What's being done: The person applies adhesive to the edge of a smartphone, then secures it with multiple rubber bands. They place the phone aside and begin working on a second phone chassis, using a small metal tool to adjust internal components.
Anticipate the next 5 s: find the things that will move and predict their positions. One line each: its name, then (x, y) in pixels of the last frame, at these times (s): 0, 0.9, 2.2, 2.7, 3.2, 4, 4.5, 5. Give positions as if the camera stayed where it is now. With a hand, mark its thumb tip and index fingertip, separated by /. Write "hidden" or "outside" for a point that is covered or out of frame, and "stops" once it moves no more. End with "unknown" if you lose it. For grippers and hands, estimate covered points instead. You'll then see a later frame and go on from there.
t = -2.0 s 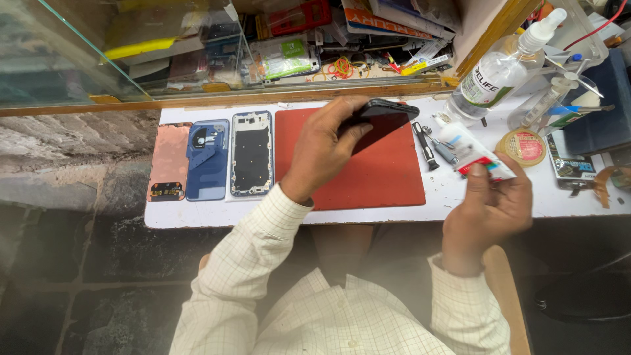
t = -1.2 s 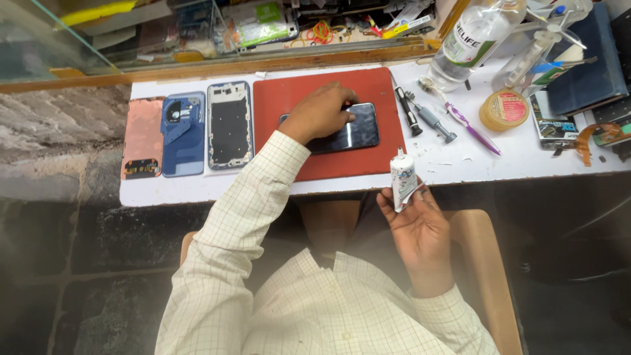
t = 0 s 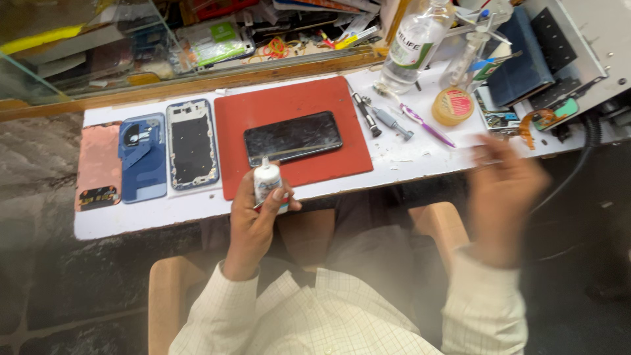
white adhesive tube: (268, 185) (280, 187) (276, 211) (278, 212) (287, 201) (305, 178) (300, 178) (300, 176)
small orange cloth scrap: hidden hidden hidden hidden outside (306, 161) (301, 162) (484, 99)
left hand: (279, 189)/(277, 169) (290, 196)/(296, 177) (286, 221)/(287, 197) (289, 223)/(291, 198) (298, 213)/(299, 188) (314, 189)/(317, 162) (305, 187)/(315, 169) (303, 180)/(311, 158)
right hand: (476, 159)/(478, 148) (485, 6)/(465, 3) (470, 12)/(472, 21) (453, 12)/(453, 4) outside (330, 158)/(318, 149) (322, 149)/(337, 152) (492, 87)/(486, 83)

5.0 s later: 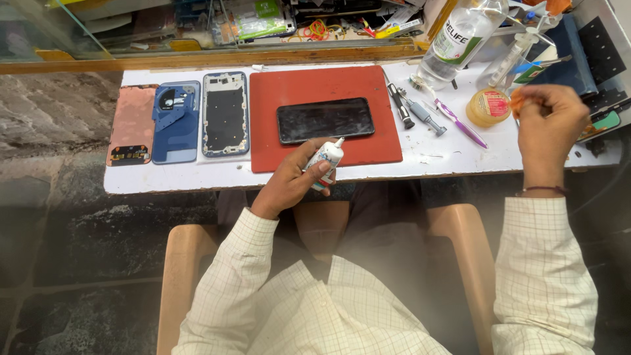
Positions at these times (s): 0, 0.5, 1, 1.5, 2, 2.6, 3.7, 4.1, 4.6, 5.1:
white adhesive tube: (325, 160) (317, 156) (298, 155) (303, 152) (301, 151) (308, 151) (314, 154) (314, 155) (314, 161) (315, 171)
small orange cloth scrap: (519, 103) (528, 124) stops
small white tube cap: (258, 67) (258, 67) (258, 67) (254, 64) (268, 67) (301, 74) (313, 112) stops
left hand: (328, 163)/(338, 145) (317, 155)/(325, 132) (286, 143)/(294, 127) (298, 139)/(300, 114) (296, 139)/(295, 110) (308, 142)/(310, 116) (318, 145)/(322, 119) (318, 146)/(322, 120) (317, 153)/(321, 129) (318, 161)/(323, 139)
right hand: (525, 95)/(520, 90) (456, 68)/(459, 71) (257, 68)/(259, 65) (268, 59)/(264, 59) (257, 61)/(257, 60) (327, 79)/(323, 69) (333, 110)/(332, 93) (333, 109)/(332, 93) (333, 118)/(331, 101) (332, 127)/(328, 113)

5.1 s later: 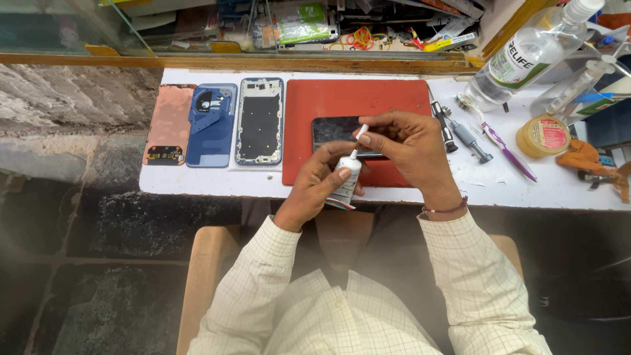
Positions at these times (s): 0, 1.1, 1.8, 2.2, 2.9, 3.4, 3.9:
white adhesive tube: (345, 180) (346, 184) (378, 188) (579, 161) (592, 145) stops
small white tube cap: (362, 132) (357, 152) (398, 180) hidden hidden hidden hidden
left hand: (348, 170)/(355, 147) (352, 177)/(349, 139) (388, 201)/(384, 146) (362, 170)/(349, 133) (329, 173)/(321, 174) (329, 169)/(319, 177) (322, 168)/(319, 165)
right hand: (366, 136)/(363, 121) (355, 151)/(359, 151) (396, 183)/(388, 175) (622, 150)/(607, 146) outside (369, 67)/(370, 64) (387, 58)/(388, 54)

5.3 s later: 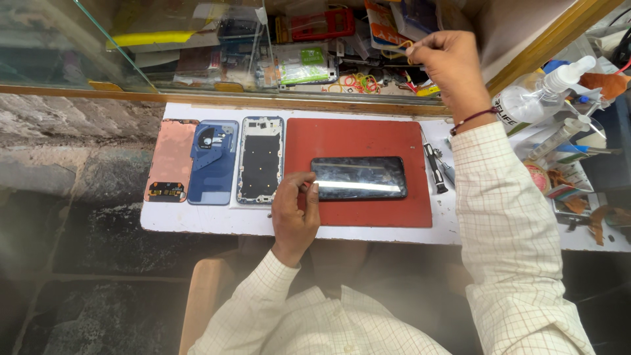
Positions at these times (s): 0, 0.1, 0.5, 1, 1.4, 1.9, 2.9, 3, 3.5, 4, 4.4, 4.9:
yellow rubber band: (402, 49) (405, 41) (375, 179) (416, 151) (416, 167) (433, 171) (366, 180) (355, 180) (338, 180) (352, 177) (387, 176) (416, 174)
left hand: (316, 184)/(313, 178) (319, 181)/(313, 173) (348, 168)/(350, 167) (336, 183)/(302, 167) (331, 178)/(311, 160) (334, 175)/(328, 165) (340, 177)/(333, 166) (340, 177)/(334, 166) (338, 177)/(336, 165) (336, 176)/(334, 164) stops
right hand: (410, 52)/(411, 51) (413, 53)/(414, 54) (412, 192)/(410, 193) (387, 190)/(409, 146) (382, 190)/(400, 159) (415, 176)/(423, 165) (355, 206)/(351, 188) (347, 208)/(342, 190) (341, 201)/(329, 190) (347, 200)/(338, 192) (379, 195)/(372, 192) (410, 198)/(402, 196)

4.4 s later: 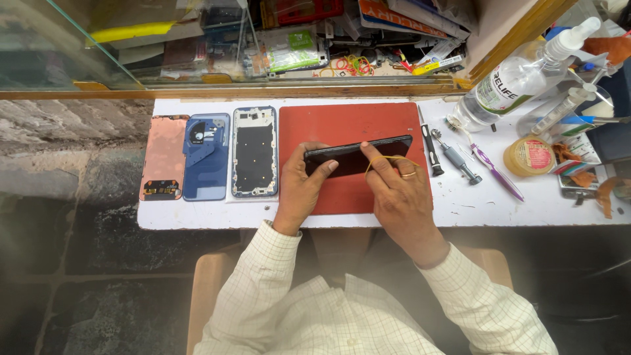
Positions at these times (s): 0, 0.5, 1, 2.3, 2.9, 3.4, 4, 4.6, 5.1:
black smartphone: (357, 157) (354, 159) (353, 157) (371, 137) (371, 141) (369, 142) (358, 143) (352, 158) (349, 159)
yellow rubber band: (386, 159) (416, 155) (388, 162) (416, 151) (399, 152) (407, 154) (404, 148) (375, 165) (410, 161)
left hand: (336, 162)/(330, 151) (332, 163)/(327, 151) (331, 163)/(325, 152) (368, 146)/(358, 130) (365, 153)/(355, 142) (365, 153)/(354, 143) (359, 143)/(355, 126) (331, 163)/(318, 156) (326, 165)/(312, 162)
right hand: (379, 179)/(372, 177) (411, 180)/(403, 179) (382, 187)/(376, 187) (403, 178)/(399, 179) (380, 182)/(379, 184) (386, 180)/(385, 182) (387, 181)/(384, 180) (359, 193)/(357, 193) (398, 191)/(395, 189)

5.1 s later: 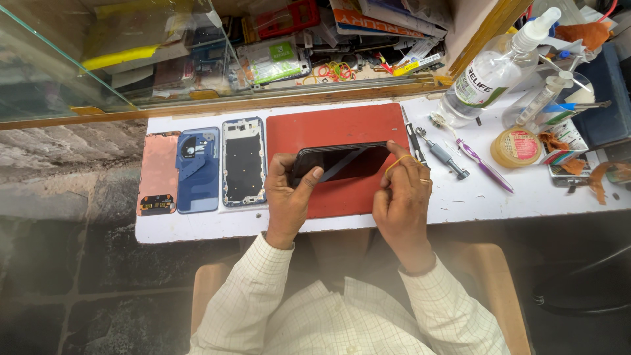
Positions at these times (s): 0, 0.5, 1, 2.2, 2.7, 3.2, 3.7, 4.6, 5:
black smartphone: (341, 163) (342, 161) (343, 161) (353, 144) (353, 143) (356, 135) (338, 142) (346, 141) (345, 150)
yellow rubber band: (401, 160) (370, 164) (354, 166) (418, 132) (394, 141) (344, 159) (424, 132) (411, 141) (402, 140)
left hand: (319, 169)/(305, 167) (320, 170)/(306, 166) (320, 170)/(305, 168) (353, 142)/(346, 128) (352, 145)/(343, 133) (348, 143)/(340, 133) (334, 135)/(326, 119) (310, 142)/(304, 133) (334, 150)/(315, 123)
right hand: (392, 191)/(388, 189) (357, 197)/(357, 196) (340, 198)/(339, 196) (386, 148)/(407, 162) (382, 163)/(389, 169) (333, 183)/(342, 191) (404, 156)/(407, 143) (390, 151)/(396, 134) (385, 154)/(389, 139)

